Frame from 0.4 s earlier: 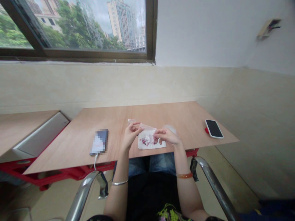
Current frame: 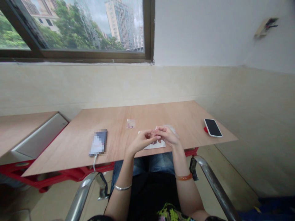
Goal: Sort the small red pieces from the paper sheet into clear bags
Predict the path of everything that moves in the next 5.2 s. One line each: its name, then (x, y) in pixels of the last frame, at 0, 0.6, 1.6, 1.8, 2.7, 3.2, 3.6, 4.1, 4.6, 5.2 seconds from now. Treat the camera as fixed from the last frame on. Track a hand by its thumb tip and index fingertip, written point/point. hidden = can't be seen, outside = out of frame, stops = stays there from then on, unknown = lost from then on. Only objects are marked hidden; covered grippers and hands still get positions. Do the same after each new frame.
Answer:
small clear plastic bag: (153, 134) (155, 133) (155, 130) (155, 130) (156, 132) (162, 127) (161, 126) (157, 126) (165, 128) (165, 129)
left hand: (161, 138)/(157, 141) (155, 128)/(154, 139) (153, 126)/(153, 135) (152, 126)/(151, 135) (151, 133)/(153, 126) (153, 133)/(158, 133) (147, 129)/(152, 127) (151, 133)/(154, 128) (141, 133)/(141, 133) (137, 132)/(137, 133)
right hand: (154, 132)/(155, 136) (154, 129)/(156, 134) (154, 126)/(155, 132) (153, 126)/(155, 131) (156, 125)/(156, 128) (159, 122)/(160, 121) (152, 126)/(168, 121) (148, 129)/(168, 119) (167, 130)/(173, 125) (166, 132)/(170, 128)

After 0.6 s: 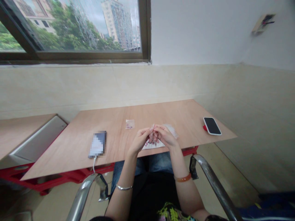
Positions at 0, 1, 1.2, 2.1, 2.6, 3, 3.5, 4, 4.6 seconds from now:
small clear plastic bag: (153, 133) (152, 131) (151, 130) (152, 132) (158, 128) (156, 127) (151, 128) (163, 128) (163, 129)
left hand: (154, 129)/(152, 140) (152, 126)/(152, 135) (150, 126)/(150, 135) (150, 133)/(151, 126) (151, 133)/(157, 133) (146, 129)/(151, 127) (150, 133)/(153, 128) (140, 134)/(140, 134) (136, 132)/(137, 133)
right hand: (153, 129)/(154, 134) (152, 126)/(154, 132) (152, 126)/(154, 131) (155, 125)/(155, 128) (157, 122)/(158, 121) (150, 126)/(167, 120) (147, 129)/(167, 119) (166, 129)/(172, 124) (165, 132)/(170, 127)

